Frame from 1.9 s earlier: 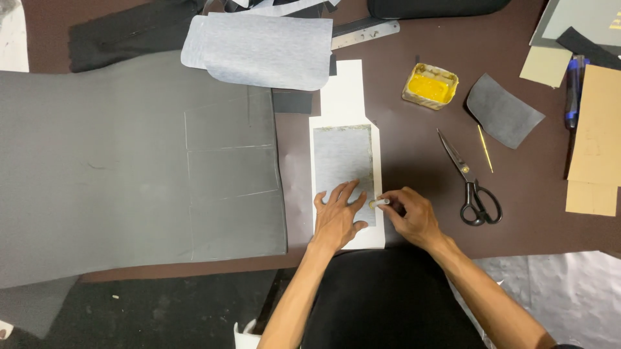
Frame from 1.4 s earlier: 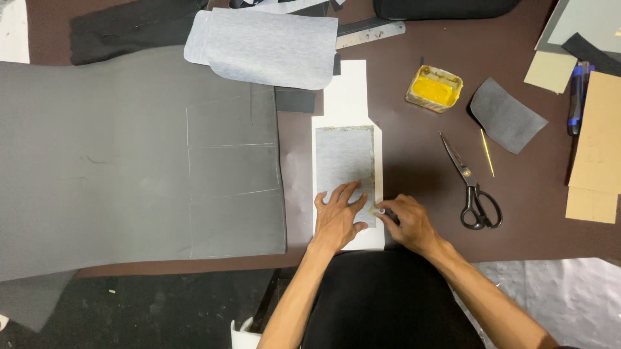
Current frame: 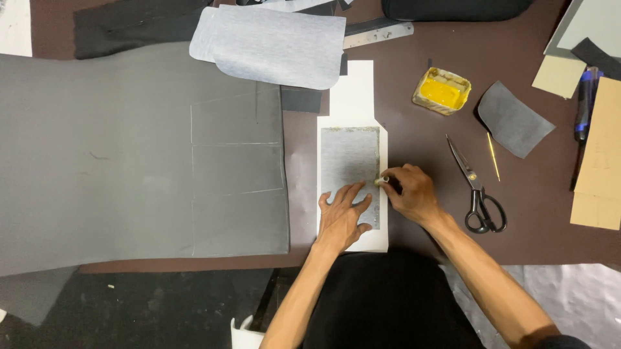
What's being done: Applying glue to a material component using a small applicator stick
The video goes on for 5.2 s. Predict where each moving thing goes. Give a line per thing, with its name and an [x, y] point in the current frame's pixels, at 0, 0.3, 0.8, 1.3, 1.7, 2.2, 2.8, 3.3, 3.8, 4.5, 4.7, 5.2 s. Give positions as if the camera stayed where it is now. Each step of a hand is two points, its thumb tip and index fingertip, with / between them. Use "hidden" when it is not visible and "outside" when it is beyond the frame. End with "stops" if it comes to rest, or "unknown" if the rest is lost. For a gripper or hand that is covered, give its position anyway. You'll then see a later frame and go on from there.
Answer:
small white glue applicator stick: [381, 180] [382, 204] [460, 94] [470, 86] [469, 169] [394, 231] [382, 232] [382, 231] [358, 232] [356, 231] [380, 228] [383, 231]
left hand: [369, 230]/[369, 198] [370, 230]/[370, 199] [371, 231]/[371, 201] [369, 232]/[370, 200] [352, 210]/[369, 198] [339, 217]/[359, 202] stops
right hand: [382, 182]/[382, 175] [381, 209]/[382, 198] [459, 96]/[464, 86] [474, 82]/[484, 87] [479, 165]/[481, 165] [395, 234]/[406, 233] [378, 230]/[388, 230] [378, 230]/[386, 231] [352, 229]/[360, 229] [352, 228]/[359, 228] [378, 227]/[385, 228] [382, 234]/[391, 234]

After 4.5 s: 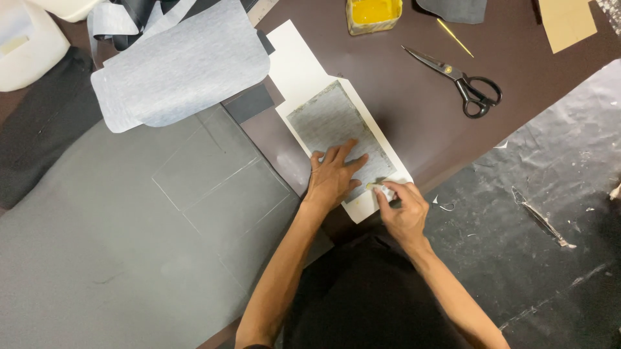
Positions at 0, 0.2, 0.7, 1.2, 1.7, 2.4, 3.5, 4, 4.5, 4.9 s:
small white glue applicator stick: [380, 189] [399, 172] [402, 172] [383, 188] [404, 3] outside [382, 97] [416, 182] [382, 186] [364, 200]
left hand: [357, 184]/[365, 159] [357, 184]/[365, 159] [356, 185]/[364, 160] [355, 185]/[363, 160] [349, 179]/[365, 160] [352, 182]/[365, 160] [356, 185]/[360, 163] [347, 188]/[355, 164] stops
right hand: [374, 189]/[381, 184] [397, 173]/[404, 169] [403, 175]/[412, 171] [377, 188]/[384, 185] [411, 6]/outside outside [390, 90]/[392, 84] [422, 185]/[427, 178] [381, 190]/[391, 185] [360, 202]/[367, 199]

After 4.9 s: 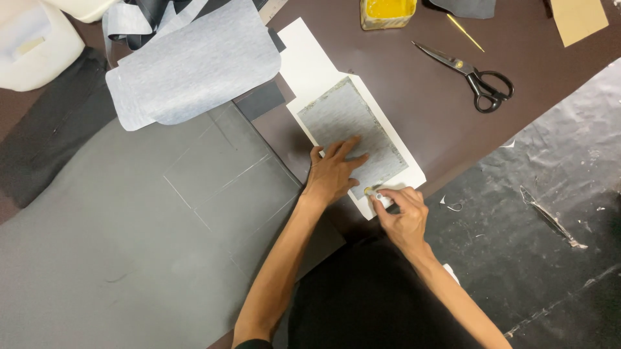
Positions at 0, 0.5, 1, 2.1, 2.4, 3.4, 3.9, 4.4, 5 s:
small white glue applicator stick: [376, 195] [365, 201] [392, 181] [411, 168] [413, 167] [394, 178] [378, 190] [368, 200] [367, 200]
left hand: [354, 185]/[366, 159] [354, 186]/[366, 158] [354, 186]/[365, 160] [354, 185]/[366, 158] [354, 184]/[370, 157] [358, 166]/[376, 158] stops
right hand: [372, 197]/[379, 193] [361, 203]/[365, 201] [391, 183]/[398, 181] [410, 174]/[415, 169] [413, 170]/[419, 167] [397, 181]/[404, 176] [378, 193]/[385, 186] [367, 202]/[372, 195] [367, 203]/[373, 195]

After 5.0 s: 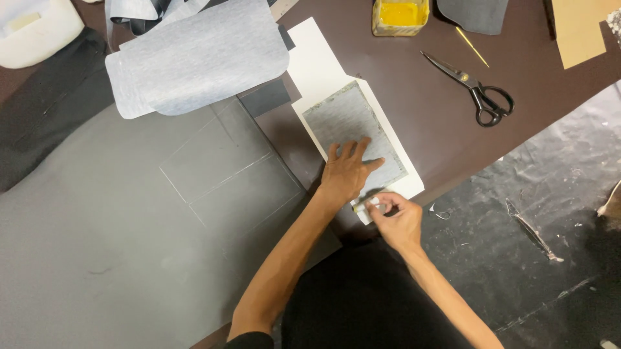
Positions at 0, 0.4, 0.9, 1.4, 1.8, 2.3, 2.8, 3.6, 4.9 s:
small white glue applicator stick: [367, 205] [369, 197] [384, 190] [416, 180] [394, 185] [426, 175] [404, 177] [411, 169] [460, 105]
left hand: [358, 172]/[381, 162] [358, 172]/[381, 162] [358, 175]/[379, 164] [357, 175]/[378, 165] [358, 174]/[378, 165] [359, 174]/[379, 163] [362, 171]/[380, 162] [363, 171]/[382, 160] [351, 192]/[351, 173]
right hand: [367, 207]/[373, 200] [365, 200]/[372, 193] [385, 192]/[392, 186] [418, 183]/[426, 180] [394, 187]/[402, 182] [429, 178]/[436, 175] [405, 179]/[412, 175] [410, 171]/[418, 168] [471, 105]/[480, 98]

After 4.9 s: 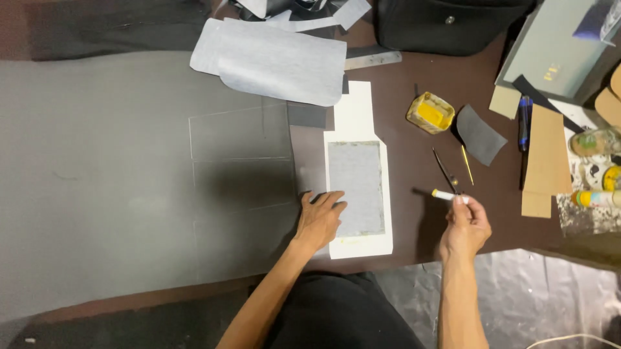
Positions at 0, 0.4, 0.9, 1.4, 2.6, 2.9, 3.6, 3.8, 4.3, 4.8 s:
small white glue applicator stick: [449, 196] [452, 104] [445, 108] [468, 104] [348, 199] [344, 201] [346, 204] [346, 208] [342, 217] [345, 226]
left hand: [337, 222]/[345, 206] [345, 210]/[348, 202] [354, 208]/[352, 197] [351, 219]/[346, 202] [329, 247]/[297, 233] [330, 246]/[295, 231] [337, 245]/[299, 229] stops
right hand: [457, 199]/[466, 197] [455, 105]/[461, 96] [450, 107]/[449, 104] [475, 104]/[478, 100] [347, 203]/[348, 194] [344, 206]/[345, 200] [344, 208]/[347, 203] [344, 212]/[348, 206] [341, 223]/[343, 216] [344, 231]/[348, 224]

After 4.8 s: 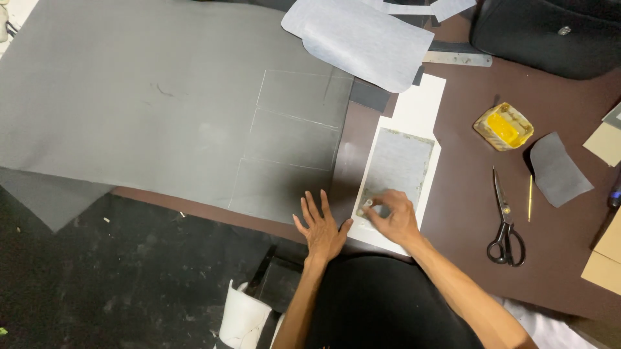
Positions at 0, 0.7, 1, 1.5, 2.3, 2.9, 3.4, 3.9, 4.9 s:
small white glue applicator stick: [366, 206] [369, 185] [364, 201] [375, 196] [364, 215] [475, 156] [521, 130] [524, 127] [393, 129]
left hand: [351, 222]/[322, 193] [351, 222]/[323, 192] [351, 222]/[323, 193] [351, 221]/[322, 192] [367, 191]/[334, 146] [363, 191]/[334, 147] [366, 186]/[339, 145] [366, 182]/[339, 145] [366, 178]/[337, 146]
right hand: [363, 209]/[369, 205] [367, 190]/[371, 186] [361, 205]/[367, 201] [376, 200]/[380, 194] [360, 217]/[360, 213] [481, 160]/[499, 149] [528, 130]/[527, 127] [535, 126]/[538, 129] [396, 132]/[400, 124]

